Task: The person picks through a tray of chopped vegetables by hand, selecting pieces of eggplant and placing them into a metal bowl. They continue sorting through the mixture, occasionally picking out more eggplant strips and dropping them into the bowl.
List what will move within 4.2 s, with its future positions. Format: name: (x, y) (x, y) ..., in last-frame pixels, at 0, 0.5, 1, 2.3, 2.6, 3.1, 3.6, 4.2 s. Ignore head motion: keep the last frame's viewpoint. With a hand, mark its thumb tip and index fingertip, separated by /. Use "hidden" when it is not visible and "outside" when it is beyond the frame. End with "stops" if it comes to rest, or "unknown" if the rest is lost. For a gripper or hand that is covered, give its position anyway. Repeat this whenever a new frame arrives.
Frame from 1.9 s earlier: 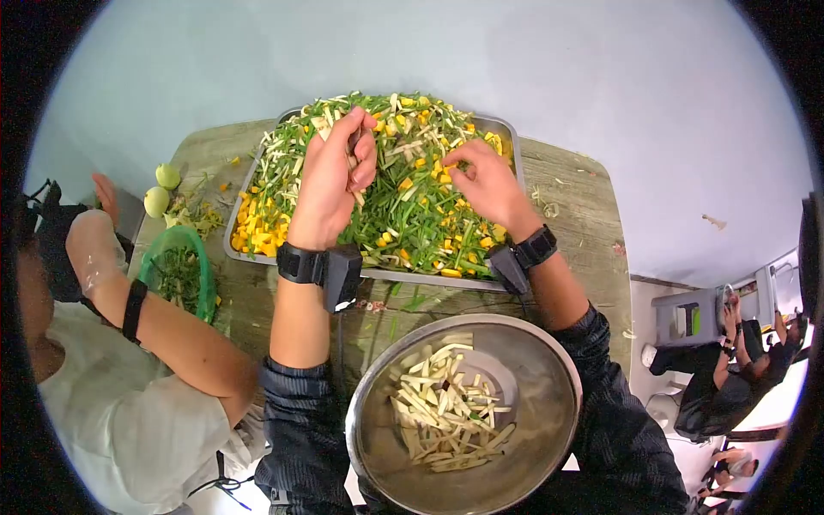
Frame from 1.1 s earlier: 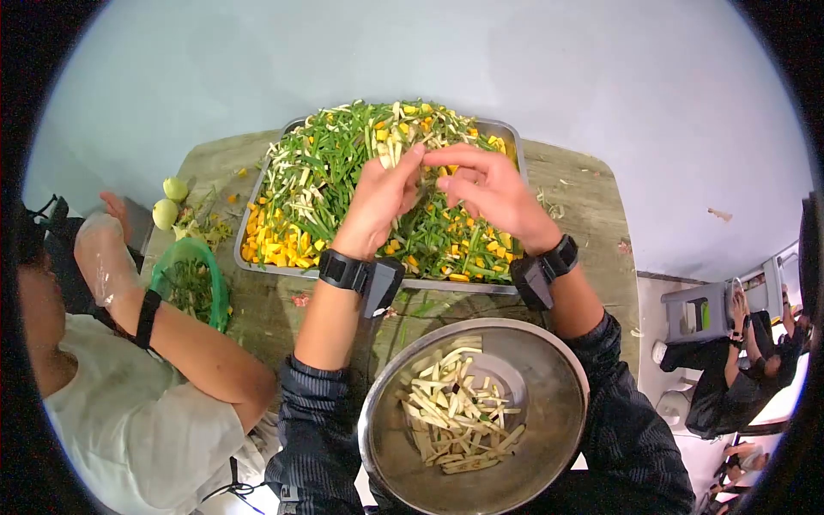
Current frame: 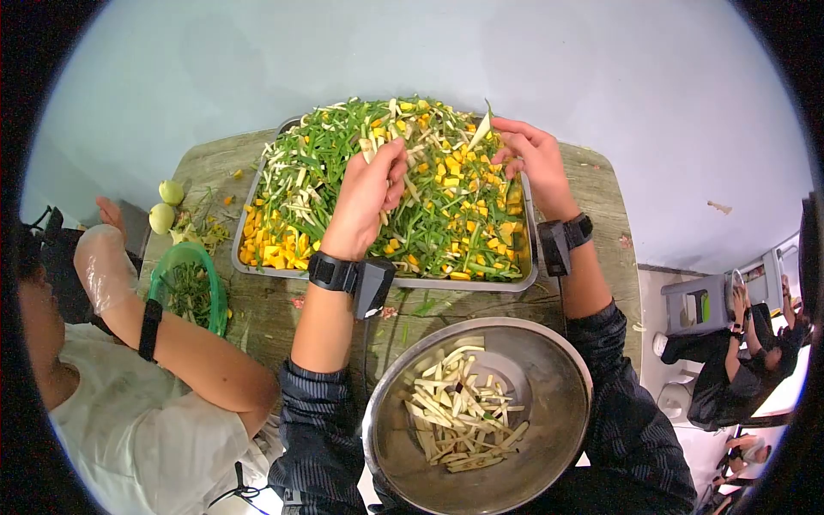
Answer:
bunch of eggplant strips: (377, 145) (379, 148) (382, 149) (400, 159) (378, 154) (366, 145) (380, 152) (520, 445)
tapered eggplant strip: (480, 130) (487, 166) (477, 155) (443, 171) (388, 153) (392, 140) hidden hidden
left hand: (398, 141)/(401, 163) (402, 144)/(406, 165) (408, 144)/(410, 168) (438, 161)/(431, 178) (377, 134)/(391, 157) (377, 134)/(394, 144) (389, 134)/(406, 140) (483, 443)/(507, 407)
right hand: (503, 137)/(491, 127) (479, 164)/(486, 158) (481, 160)/(482, 166) (464, 147)/(462, 160) (451, 176)/(451, 171) (416, 216)/(410, 193) (446, 170)/(425, 155) (535, 117)/(512, 117)

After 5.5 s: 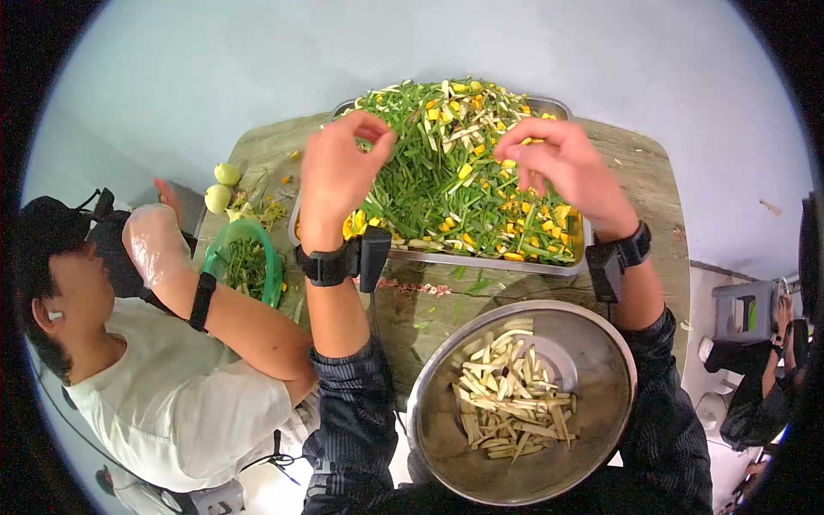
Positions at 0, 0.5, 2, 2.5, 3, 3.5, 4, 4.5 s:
handful of eggplant strips: hidden hidden (506, 140) (542, 153) (515, 176) (512, 184) stops
left hand: (379, 140)/(373, 136) (450, 150)/(446, 139) (448, 144)/(440, 135) (446, 143)/(442, 142) (473, 140)/(464, 142) (480, 170)/(473, 168) (461, 149)/(468, 134) (465, 141)/(464, 131)
right hand: (510, 149)/(499, 154) (497, 149)/(494, 158) (512, 126)/(494, 143) (536, 132)/(523, 146) (499, 156)/(484, 164) (517, 144)/(504, 152) (518, 157)/(505, 132) (516, 151)/(504, 149)

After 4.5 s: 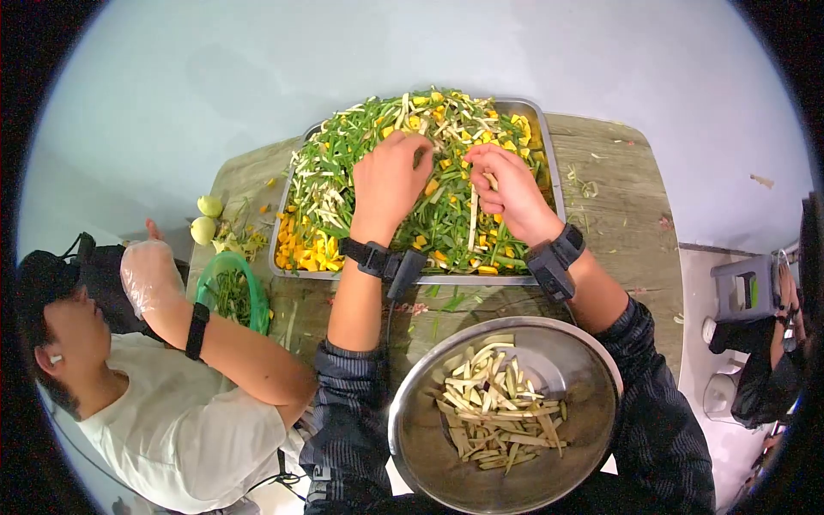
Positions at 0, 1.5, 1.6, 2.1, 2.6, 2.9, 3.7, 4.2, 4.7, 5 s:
handful of eggplant strips: (479, 196) (505, 145) (501, 140) (485, 175) (488, 184) (493, 181) (485, 169) (485, 169) (480, 173) (471, 171)
short eggplant strip: hidden (450, 164) (436, 163) (474, 177) (484, 187) hidden hidden hidden hidden hidden
left hand: (427, 157)/(424, 146) (440, 183)/(428, 192) (431, 173)/(421, 180) (385, 176)/(365, 191) (325, 210)/(312, 214) (328, 214)/(317, 216) (326, 214)/(308, 214) (328, 216)/(313, 215) (316, 180)/(311, 178) (442, 192)/(435, 193)
right hand: (478, 161)/(467, 161) (491, 152)/(482, 151) (490, 148)/(480, 153) (482, 146)/(478, 169) (477, 150)/(471, 167) (478, 155)/(471, 169) (472, 158)/(472, 175) (471, 160)/(472, 176) (461, 170)/(450, 177) (468, 153)/(449, 183)

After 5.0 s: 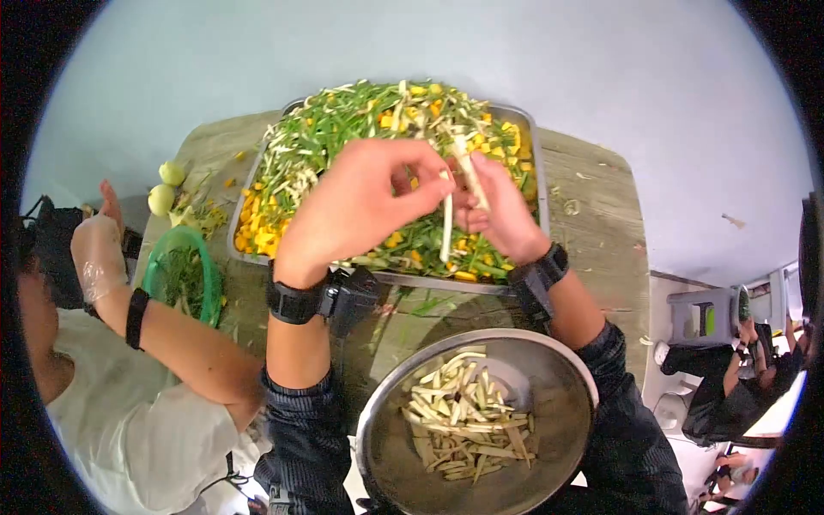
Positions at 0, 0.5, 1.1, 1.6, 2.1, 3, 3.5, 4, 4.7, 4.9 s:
handful of eggplant strips: (469, 171) (460, 170) (470, 154) (467, 156) (456, 167) (476, 175) stops
long pale eggplant strip: (447, 219) (451, 161) hidden hidden hidden hidden hidden hidden hidden hidden
left hand: (446, 187)/(435, 187) (432, 165)/(424, 162) (299, 200)/(291, 195) (296, 197)/(287, 196) (322, 180)/(311, 181) (419, 187)/(403, 187) (405, 188)/(395, 184) (405, 195)/(394, 190) (386, 241)/(374, 234) (389, 236)/(383, 228)
right hand: (469, 152)/(443, 180) (448, 177)/(463, 207) (461, 156)/(460, 181) (456, 160)/(456, 184) (445, 179)/(430, 186) (470, 152)/(458, 172) (478, 146)/(472, 173) (476, 151)/(460, 163) (484, 142)/(474, 175) (481, 145)/(466, 174)

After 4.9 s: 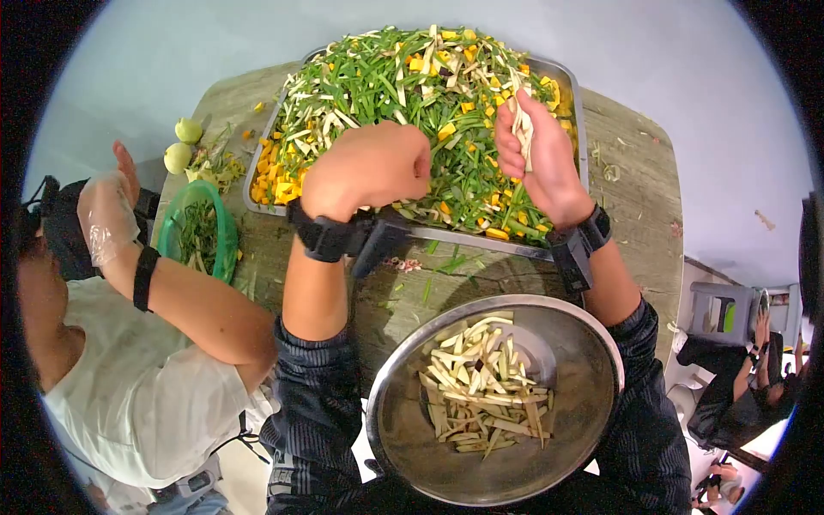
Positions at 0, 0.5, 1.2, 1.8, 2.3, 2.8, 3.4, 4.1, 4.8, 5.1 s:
purple-skinned eggplant strip: hidden hidden (484, 82) (521, 133) (512, 148) (523, 139) (521, 143) stops
left hand: (416, 185)/(409, 177) (425, 94)/(418, 92) (470, 88)/(458, 89) (457, 73)/(442, 65) (438, 66)/(421, 65) (514, 112)/(487, 113) (432, 73)/(421, 63) (441, 66)/(430, 61) (471, 96)/(456, 92) (426, 81)/(411, 79)
right hand: (521, 93)/(503, 123) (512, 102)/(491, 106) (509, 99)/(491, 125) (523, 91)/(512, 120) (498, 109)/(489, 127) (519, 94)/(511, 120) (513, 101)/(508, 124) (508, 106)/(494, 117) (522, 99)/(510, 117) (514, 102)/(505, 119)

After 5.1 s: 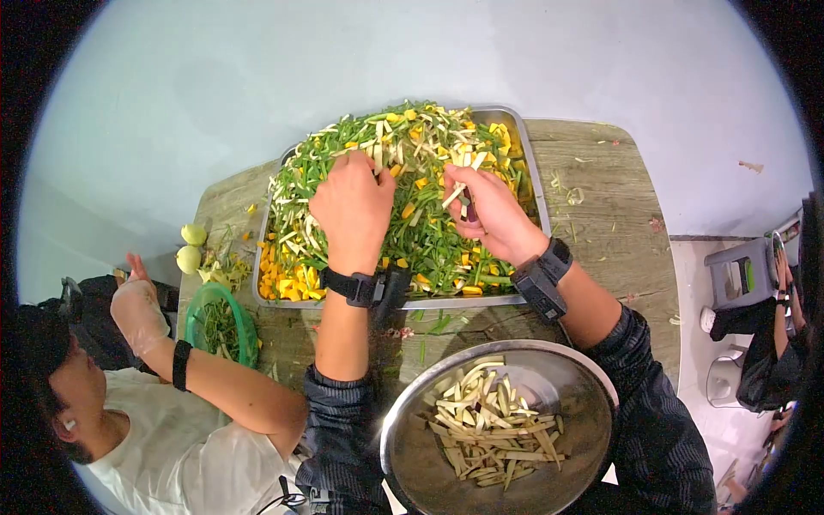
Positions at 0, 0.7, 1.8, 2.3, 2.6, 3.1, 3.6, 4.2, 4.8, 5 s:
greenish eggplant strip: hidden hidden hidden hidden hidden (396, 130) (452, 160) hidden hidden hidden
left hand: (377, 171)/(364, 174) (460, 207)/(449, 200) (451, 185)/(443, 183) (340, 162)/(333, 156) (330, 158)/(325, 148) (374, 145)/(369, 136) (445, 175)/(440, 164) (372, 162)/(365, 160) (344, 166)/(335, 165) (347, 169)/(339, 166)
right hand: (453, 170)/(449, 189) (451, 163)/(444, 185) (453, 157)/(444, 182) (452, 162)/(452, 185) (452, 163)/(452, 185) (450, 166)/(450, 188) (455, 155)/(447, 173) (461, 154)/(459, 174) stops

